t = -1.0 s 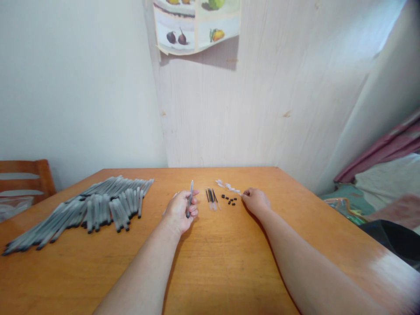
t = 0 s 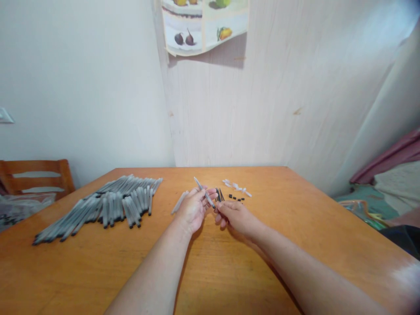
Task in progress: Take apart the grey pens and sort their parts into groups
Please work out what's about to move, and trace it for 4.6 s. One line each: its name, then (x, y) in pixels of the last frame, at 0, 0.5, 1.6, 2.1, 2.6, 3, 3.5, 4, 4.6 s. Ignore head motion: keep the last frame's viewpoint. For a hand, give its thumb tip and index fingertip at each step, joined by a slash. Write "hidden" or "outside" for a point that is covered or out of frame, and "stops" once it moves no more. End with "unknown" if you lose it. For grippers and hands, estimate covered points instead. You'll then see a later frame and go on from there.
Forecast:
grey pen barrel: (205, 193) (207, 188) (204, 186) (206, 187) (206, 189) (206, 190) (206, 191) (201, 192) (196, 191)
black pen end plug: hidden hidden hidden hidden hidden hidden (221, 200) (225, 202) (246, 201)
right hand: (216, 205)/(216, 214) (220, 200)/(220, 208) (221, 195)/(223, 203) (223, 193)/(220, 204) (220, 197)/(221, 206) (221, 198)/(221, 207) (220, 201)/(223, 206) (222, 204)/(226, 204) (248, 203)/(248, 204)

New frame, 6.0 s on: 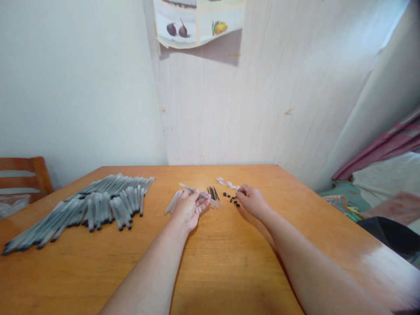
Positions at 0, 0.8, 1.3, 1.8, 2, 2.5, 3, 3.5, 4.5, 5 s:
grey pen barrel: (195, 191) (196, 192) (196, 192) (197, 193) (198, 192) (194, 189) (164, 185) (166, 184) (166, 184) (173, 190)
black ink refill: hidden hidden hidden hidden hidden (213, 202) (207, 194) (217, 192) stops
left hand: (200, 191)/(199, 193) (201, 192)/(199, 193) (201, 191)/(199, 192) (202, 191)/(199, 193) (204, 192)/(202, 194) (199, 189)/(198, 192) (170, 183)/(171, 185) (171, 183)/(170, 185) (171, 182)/(171, 186) (176, 192)/(176, 194)
right hand: (239, 194)/(239, 198) (242, 205)/(243, 208) (242, 199)/(245, 205) (237, 194)/(237, 198) (221, 201)/(224, 207) (220, 207)/(223, 212) (224, 205)/(228, 210) (227, 202)/(228, 207) (220, 203)/(225, 209) (222, 203)/(226, 208)

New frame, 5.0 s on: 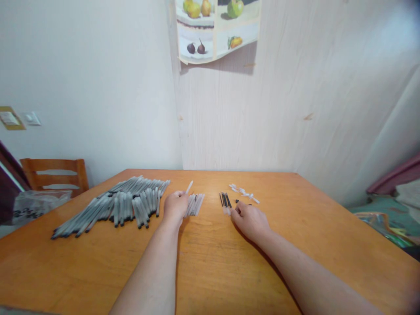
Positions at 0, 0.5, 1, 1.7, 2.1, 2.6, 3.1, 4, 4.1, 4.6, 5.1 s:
grey pen barrel: (186, 193) (189, 200) (191, 200) (191, 200) (191, 200) (185, 205) stops
grey pen barrel: hidden hidden hidden hidden hidden hidden (154, 193) (175, 189) (185, 186) (228, 205) (232, 209)
left hand: (189, 196)/(189, 197) (191, 205)/(189, 203) (190, 206)/(190, 204) (189, 206)/(189, 205) (190, 203)/(187, 203) (174, 197)/(170, 197) (161, 200)/(156, 200) (173, 192)/(170, 195) (185, 191)/(185, 197) (229, 209)/(226, 210) (234, 209)/(236, 217)
right hand: (234, 210)/(238, 215) (235, 209)/(239, 216) (235, 209)/(240, 215) (235, 209)/(240, 215) (236, 209)/(239, 215) (236, 209)/(239, 215) (236, 209)/(240, 216) (236, 208)/(240, 215) (236, 208)/(240, 215) (245, 190)/(238, 197) (239, 192)/(237, 200)

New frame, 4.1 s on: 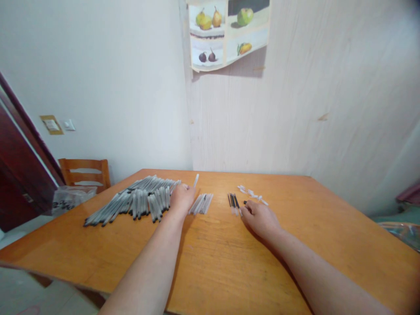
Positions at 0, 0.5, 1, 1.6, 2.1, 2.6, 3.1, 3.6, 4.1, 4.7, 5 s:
grey pen barrel: (195, 186) (236, 204) (240, 209) (242, 210) (243, 212) (242, 209) (222, 201) (215, 196) stops
clear pen cap: hidden hidden hidden hidden hidden hidden (271, 191) (266, 202) stops
left hand: (195, 190)/(195, 195) (237, 209)/(234, 209) (242, 209)/(244, 217) (245, 210)/(247, 218) (245, 210)/(249, 217) (243, 211)/(246, 220) (225, 200)/(228, 205) (218, 196)/(220, 199) (217, 199)/(219, 198) (220, 199)/(220, 196) (220, 196)/(220, 194)
right hand: (244, 208)/(248, 216) (253, 190)/(246, 198) (247, 193)/(246, 200) (250, 190)/(249, 201) (252, 190)/(250, 200) (253, 188)/(253, 198) (270, 189)/(272, 193) (267, 203)/(268, 206) (268, 204)/(269, 207) (257, 198)/(258, 203) (230, 212)/(231, 220)

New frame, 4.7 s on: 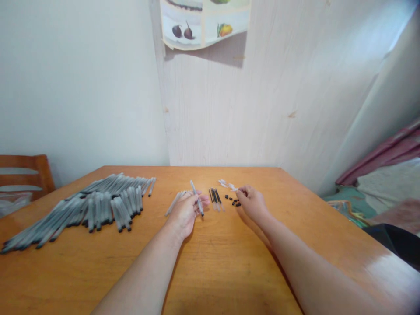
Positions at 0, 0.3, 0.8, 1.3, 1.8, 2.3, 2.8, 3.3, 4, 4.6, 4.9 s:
left hand: (200, 196)/(201, 193) (201, 194)/(201, 191) (206, 194)/(207, 191) stops
right hand: (238, 191)/(238, 197) (212, 209)/(212, 217) (213, 206)/(214, 215) (215, 204)/(217, 213) (216, 208)/(216, 211) (216, 203)/(217, 215) (213, 208)/(217, 211) (214, 206)/(214, 214) (212, 210)/(217, 211) (215, 210)/(217, 212) (216, 211)/(216, 211)

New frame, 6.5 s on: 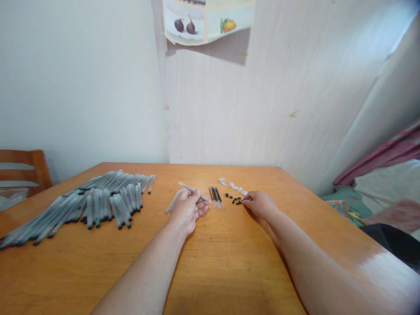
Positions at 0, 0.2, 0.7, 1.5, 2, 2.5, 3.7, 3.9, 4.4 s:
grey pen barrel: (194, 192) (194, 192) (195, 192) (199, 193) (169, 183) (162, 182) (169, 184) (170, 185) (170, 194)
black ink refill: hidden hidden hidden (216, 204) (205, 196) (220, 196) stops
left hand: (201, 191)/(198, 195) (201, 190)/(198, 196) (203, 191)/(200, 195) (208, 192)/(203, 197) (178, 180)/(177, 185) (168, 180)/(168, 185) (172, 186)/(174, 188) (172, 188)/(174, 191) (170, 201)/(170, 205)
right hand: (244, 202)/(246, 205) (244, 202)/(245, 204) (245, 192)/(244, 197) (220, 208)/(219, 213) (226, 207)/(226, 212) (231, 202)/(232, 207) (224, 205)/(227, 209) stops

